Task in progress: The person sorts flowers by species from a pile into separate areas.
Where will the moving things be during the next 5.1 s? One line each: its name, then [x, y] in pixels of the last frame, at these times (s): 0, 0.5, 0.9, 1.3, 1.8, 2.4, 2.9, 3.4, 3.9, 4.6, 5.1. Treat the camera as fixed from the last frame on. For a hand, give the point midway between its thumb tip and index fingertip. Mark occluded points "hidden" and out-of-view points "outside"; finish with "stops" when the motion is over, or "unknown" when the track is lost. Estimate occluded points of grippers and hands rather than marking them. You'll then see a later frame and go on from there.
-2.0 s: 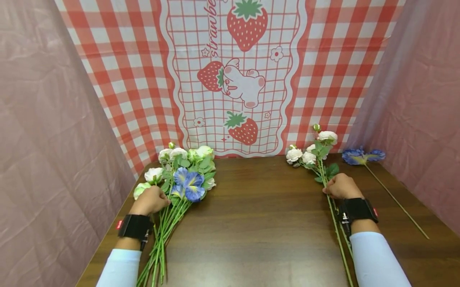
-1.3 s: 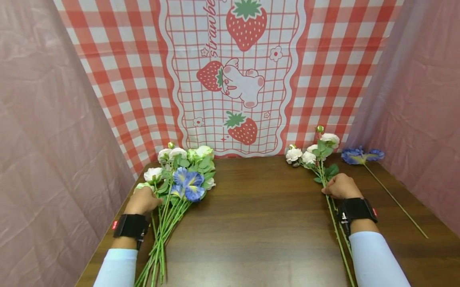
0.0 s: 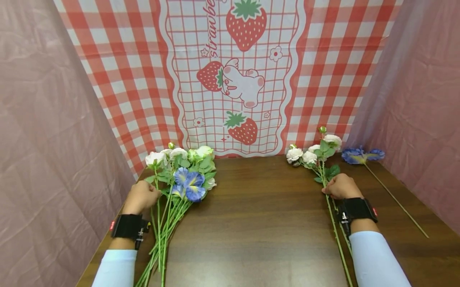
white rose with leafy stem: [158, 190] [156, 187] [164, 186] [169, 186] [185, 187] [200, 189] [212, 191] [225, 194] [237, 201] [243, 202] [246, 200]
round green flower with bare stem: [152, 160] hidden hidden hidden [147, 195] stops
left hand: [161, 195] [163, 188] [171, 183] [175, 180] [193, 183] [207, 184] [219, 187] [232, 192] [242, 200] [250, 206] [253, 213]
right hand: [328, 193] [328, 192] [329, 192] [329, 188] [323, 167] [311, 167] [279, 172] [257, 177] [246, 192] [248, 190] [253, 184]

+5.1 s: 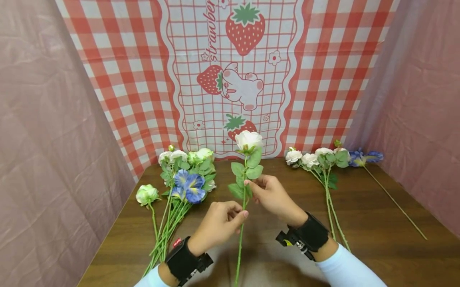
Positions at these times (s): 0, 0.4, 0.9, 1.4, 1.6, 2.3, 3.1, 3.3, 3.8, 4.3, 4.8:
white rose with leafy stem: [244, 201] [242, 201] [243, 201] [241, 201] [242, 201] [278, 179] [312, 164] [315, 166] [323, 176] [323, 189] [323, 193]
left hand: [252, 214] [251, 216] [251, 217] [250, 215] [251, 213] [208, 192] [173, 202] [175, 206] [177, 210] stops
right hand: [251, 186] [248, 185] [244, 191] [242, 191] [243, 189] [277, 161] [313, 149] [319, 150] [326, 158] [323, 172] [322, 180]

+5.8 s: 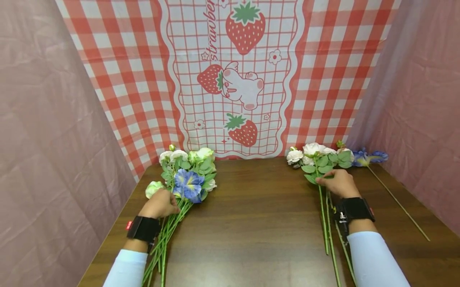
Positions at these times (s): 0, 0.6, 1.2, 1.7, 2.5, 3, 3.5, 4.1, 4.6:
blue iris with thin stem: [184, 187] [182, 185] [179, 179] [176, 172] [186, 162] [206, 163] [221, 170] [233, 182] [237, 185]
left hand: [182, 211] [179, 207] [180, 198] [182, 188] [193, 179] [212, 183] [227, 191] [241, 201] [244, 206]
right hand: [322, 178] [324, 174] [322, 169] [319, 169] [304, 163] [289, 164] [265, 175] [248, 188] [241, 197]

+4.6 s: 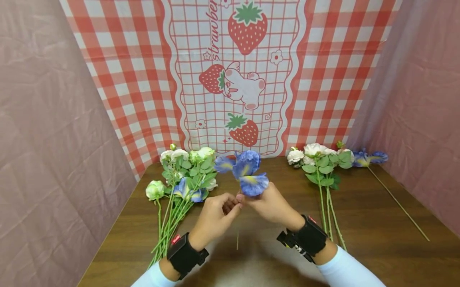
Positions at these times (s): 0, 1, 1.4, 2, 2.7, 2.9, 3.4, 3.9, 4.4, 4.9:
blue iris with thin stem: [241, 182] [242, 180] [241, 180] [238, 178] [240, 178] [239, 173] [258, 157] [302, 135] [340, 129] [363, 135]
left hand: [245, 205] [250, 209] [251, 208] [248, 207] [249, 205] [242, 199] [207, 199] [193, 204] [190, 207] [188, 212]
right hand: [243, 196] [244, 192] [243, 192] [242, 198] [243, 195] [245, 190] [264, 171] [306, 147] [343, 140] [371, 144]

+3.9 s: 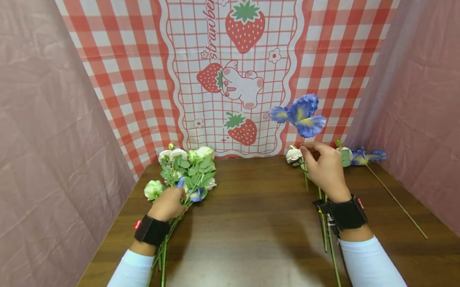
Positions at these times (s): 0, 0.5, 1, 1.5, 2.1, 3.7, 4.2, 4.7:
blue iris with thin stem: [300, 134] [339, 128] [362, 134] [394, 143] [399, 155] hidden [385, 177] [383, 178]
right hand: [304, 147] [341, 139] [369, 143] [404, 157] [406, 169] unknown

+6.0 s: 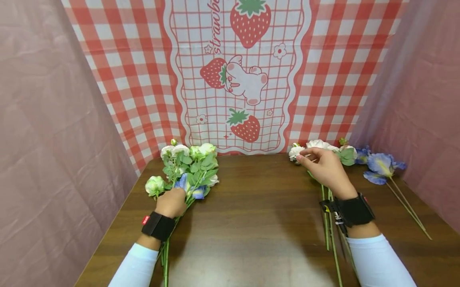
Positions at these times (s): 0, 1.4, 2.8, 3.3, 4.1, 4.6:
green rose with leafy stem: [198, 174] [185, 164] [178, 143] [201, 153] [237, 179] [248, 191]
left hand: [187, 203] [187, 184] [189, 159] [212, 172] [246, 195] [258, 208]
right hand: [302, 156] [282, 169] [277, 170] [269, 174] [249, 186] [248, 189]

